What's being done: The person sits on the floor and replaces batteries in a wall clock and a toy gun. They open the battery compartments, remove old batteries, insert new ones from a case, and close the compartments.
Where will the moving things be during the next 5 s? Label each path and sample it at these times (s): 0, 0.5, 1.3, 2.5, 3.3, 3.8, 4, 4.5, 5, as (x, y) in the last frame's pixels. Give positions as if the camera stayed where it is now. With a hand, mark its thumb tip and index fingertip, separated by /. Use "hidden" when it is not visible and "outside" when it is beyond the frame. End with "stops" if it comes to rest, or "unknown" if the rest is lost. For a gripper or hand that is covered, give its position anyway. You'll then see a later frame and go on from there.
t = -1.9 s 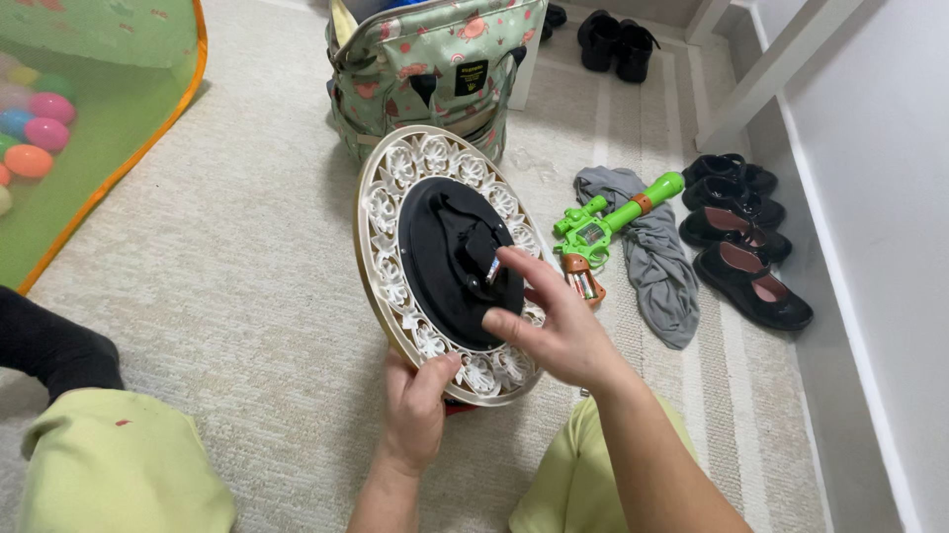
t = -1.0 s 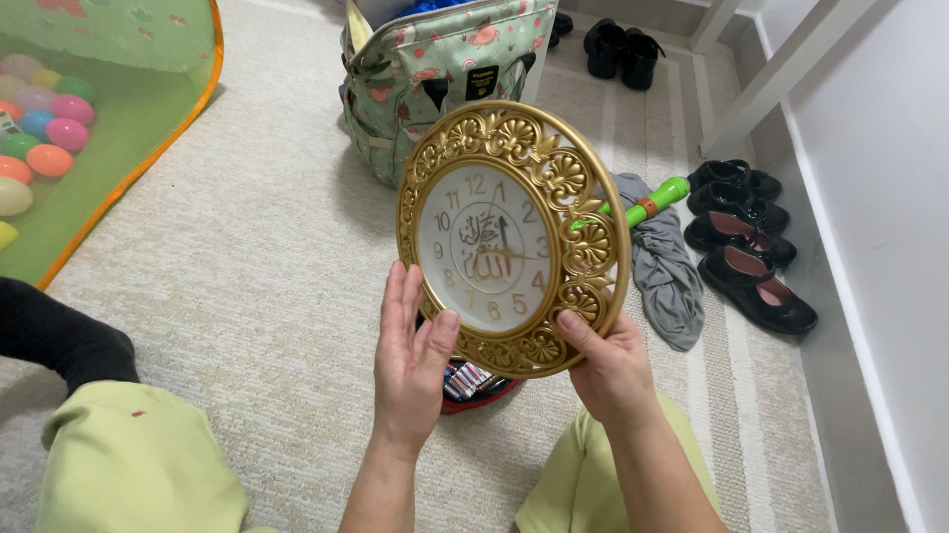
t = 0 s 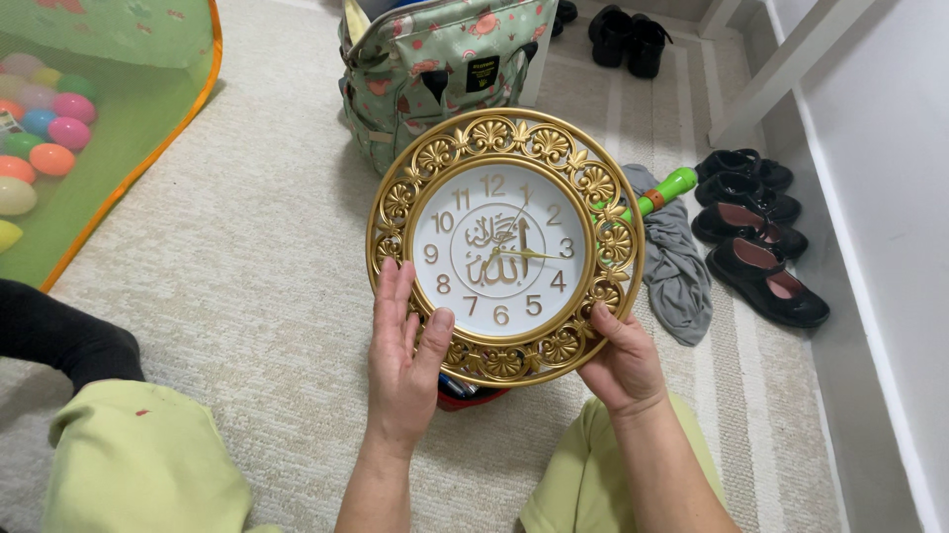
gold ornate wall clock: (504, 247) (501, 246) (390, 259) (332, 245) stops
large white remote control: hidden hidden (528, 243) (528, 243) (527, 239) (517, 237) (471, 245) (436, 280) (443, 283)
white battery cover: hidden hidden (544, 270) (544, 270) (537, 267) (533, 266) (494, 283) (472, 315) (473, 321)
left hand: (446, 313)/(391, 259) (446, 312)/(389, 261) (423, 319)/(377, 290) (382, 304)/(368, 282) (385, 308)/(366, 284) (432, 310)/(418, 291) (431, 296)/(429, 288) (431, 302)/(446, 291) (440, 304)/(457, 295)
right hand: (601, 306)/(586, 281) (598, 302)/(580, 280) (469, 264)/(447, 259) (397, 257)/(395, 267) (527, 281)/(557, 250) (516, 274)/(552, 251) (477, 292)/(514, 259) (466, 306)/(482, 289) (470, 311)/(466, 309)

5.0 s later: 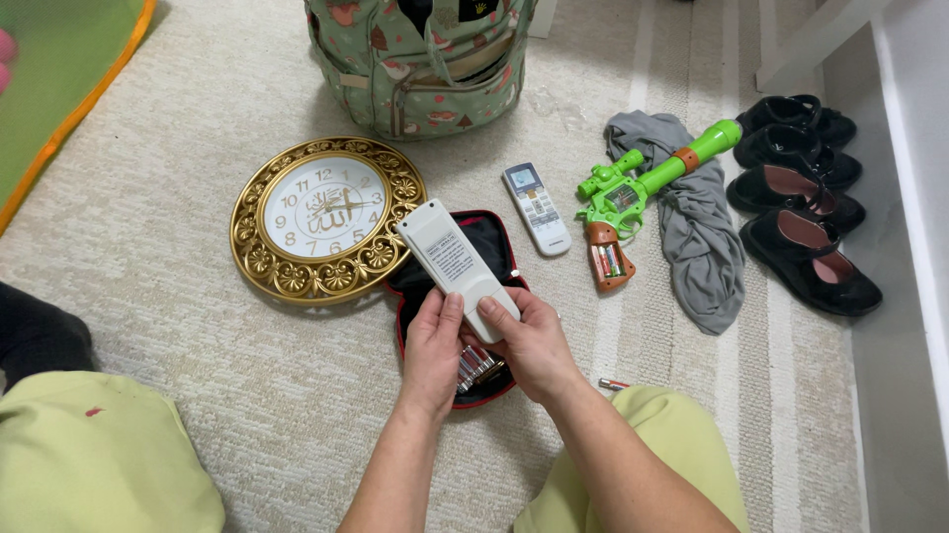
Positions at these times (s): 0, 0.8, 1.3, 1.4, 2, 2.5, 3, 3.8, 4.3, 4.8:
large white remote control: (457, 269) (454, 269) (439, 261) (443, 260) (412, 259) (470, 276) (413, 260) (443, 267) (457, 264) (462, 267)
white battery cover: (491, 315) (489, 314) (480, 307) (481, 307) (446, 313) (491, 333) (460, 322) (549, 279) (561, 287) (561, 287)
left hand: (453, 292)/(472, 280) (450, 294)/(470, 284) (435, 286)/(455, 276) (439, 283)/(458, 269) (427, 281)/(423, 260) (485, 309)/(476, 271) (452, 300)/(415, 260) (454, 293)/(449, 270) (449, 285)/(462, 261) (450, 290)/(462, 270)
right hand: (487, 300)/(482, 294) (480, 301)/(477, 296) (480, 301)/(476, 296) (480, 299)/(473, 297) (502, 286)/(484, 280) (510, 275)/(473, 275) (467, 325)/(466, 306) (556, 296)/(561, 277) (485, 321)/(495, 291) (480, 329)/(495, 296)

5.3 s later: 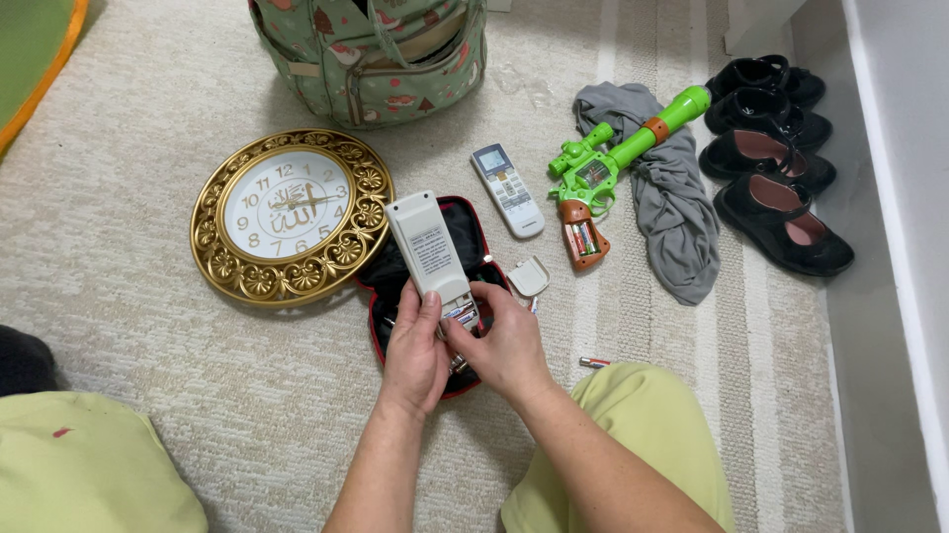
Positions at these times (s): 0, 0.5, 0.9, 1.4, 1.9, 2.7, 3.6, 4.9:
large white remote control: (433, 264) (441, 265) (439, 265) (440, 263) (444, 265) (434, 268) (432, 272) (404, 252)
silver, red and blue battery: (464, 315) (464, 315) (464, 315) (464, 315) (464, 315) (464, 315) (437, 332) (480, 284)
left hand: (429, 291)/(435, 263) (440, 292)/(445, 267) (444, 293)/(447, 267) (437, 292)/(440, 262) (443, 295)/(444, 267) (418, 289)/(421, 258) (469, 320)/(424, 271) (409, 289)/(395, 259)
right hand: (446, 321)/(471, 287) (448, 323)/(482, 270) (456, 330)/(485, 270) (453, 322)/(478, 268) (449, 325)/(476, 276) (476, 290)/(460, 284) (467, 300)/(458, 294) (499, 283)/(495, 274)

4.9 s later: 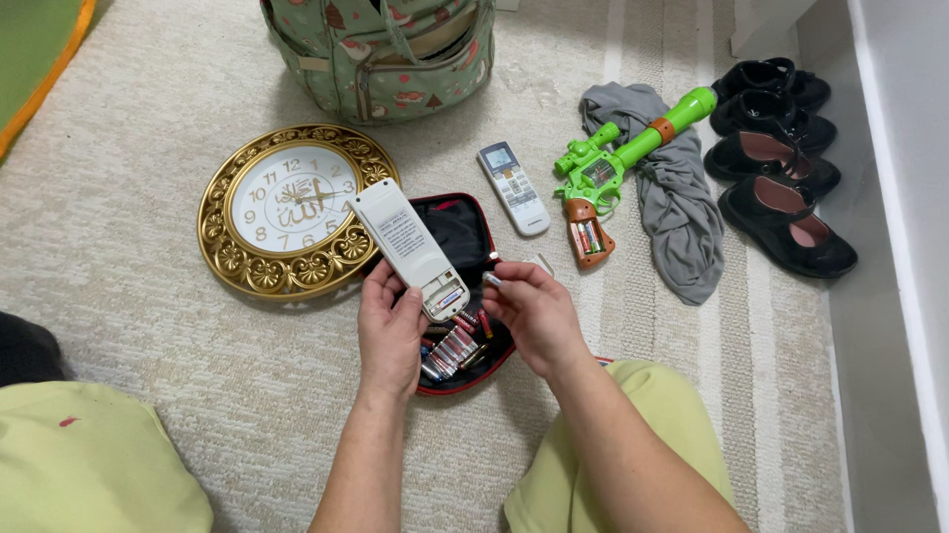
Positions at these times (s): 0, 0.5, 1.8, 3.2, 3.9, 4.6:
large white remote control: (409, 249) (425, 248) (448, 242) (448, 255) (390, 261) (345, 265)
silver, red and blue battery: (492, 280) hidden hidden hidden hidden (550, 316)
silver, red and blue battery: (446, 299) (446, 299) (464, 306) hidden hidden (546, 298)
left hand: (414, 286)/(400, 256) (429, 289)/(413, 257) (446, 291)/(430, 253) (442, 287)/(433, 259) (389, 295)/(376, 268) (347, 298)/(333, 274)
right hand: (503, 281)/(499, 272) (460, 314)/(469, 296) (443, 322)/(473, 294) (593, 366)/(598, 345) (547, 303)/(559, 288) (483, 327)/(476, 312)

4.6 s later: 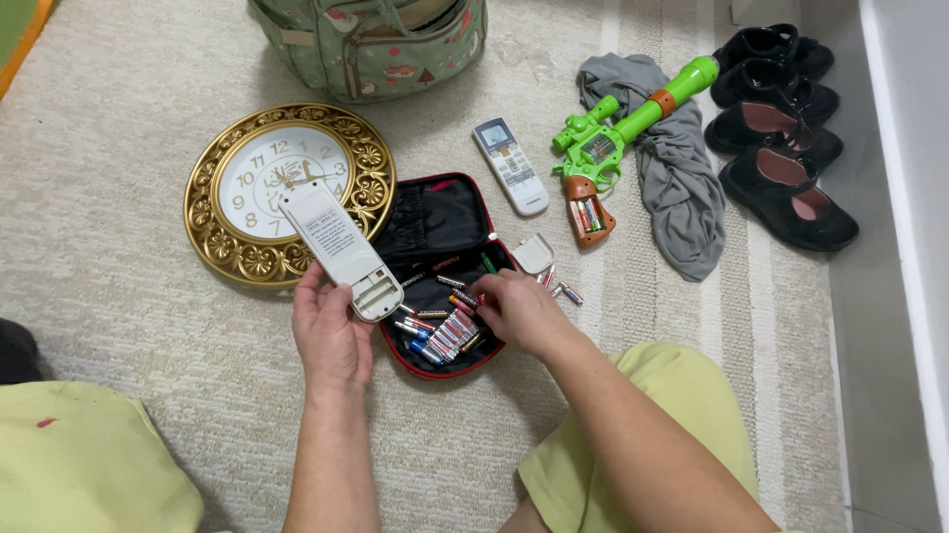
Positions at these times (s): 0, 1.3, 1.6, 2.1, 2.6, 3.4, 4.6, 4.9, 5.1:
large white remote control: (340, 250) (332, 266) (327, 269) (327, 270) (333, 269) (377, 268) stops
black Toshiba battery: hidden hidden hidden hidden hidden (375, 298) (360, 317) stops
left hand: (343, 285)/(327, 260) (329, 284)/(320, 273) (321, 284)/(319, 270) (323, 285)/(313, 274) (327, 283)/(317, 274) (373, 283)/(363, 267) stops
right hand: (483, 310)/(476, 296) (444, 283)/(436, 273) (430, 300)/(410, 281) (409, 312)/(399, 296) (414, 293)/(407, 270) (440, 280)/(438, 271) (423, 303)/(426, 294) (422, 307)/(425, 297) (420, 311)/(425, 299)

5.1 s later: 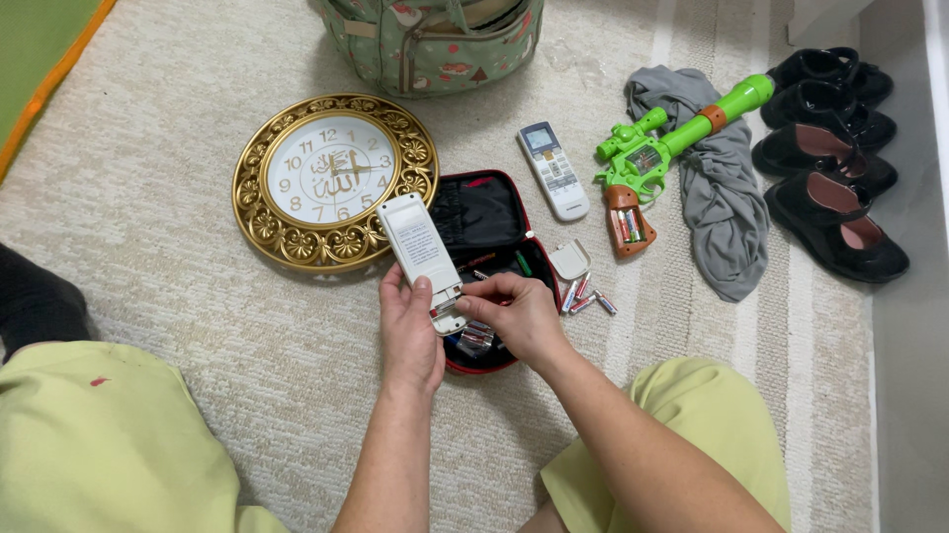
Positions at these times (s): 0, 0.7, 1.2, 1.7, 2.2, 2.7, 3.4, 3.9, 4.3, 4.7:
large white remote control: (423, 262) (425, 256) (384, 250) (389, 252) (385, 256) (406, 251) (426, 250) (422, 257) (424, 264) (428, 246)
black Toshiba battery: (446, 303) hidden hidden (428, 291) (428, 291) (428, 291) (428, 291) (428, 291) (428, 291) hidden
black Toshiba battery: hidden hidden hidden hidden (447, 309) (457, 304) (471, 297) (461, 312) (461, 312) hidden
left hand: (419, 277)/(410, 258) (456, 287)/(416, 247) (419, 279)/(375, 240) (404, 282)/(374, 242) (409, 284)/(366, 258) (439, 286)/(396, 259) (447, 285)/(410, 254) (440, 285)/(417, 252) (436, 283)/(423, 249) (456, 273)/(422, 249)
right hand: (461, 305)/(465, 293) (473, 298)/(466, 290) (490, 288)/(491, 276) (467, 320)/(463, 303) (461, 303)/(459, 290) (443, 319)/(455, 304) (450, 314)/(465, 289) (493, 260)/(489, 270) (554, 269)/(559, 242) (556, 273)/(558, 254)

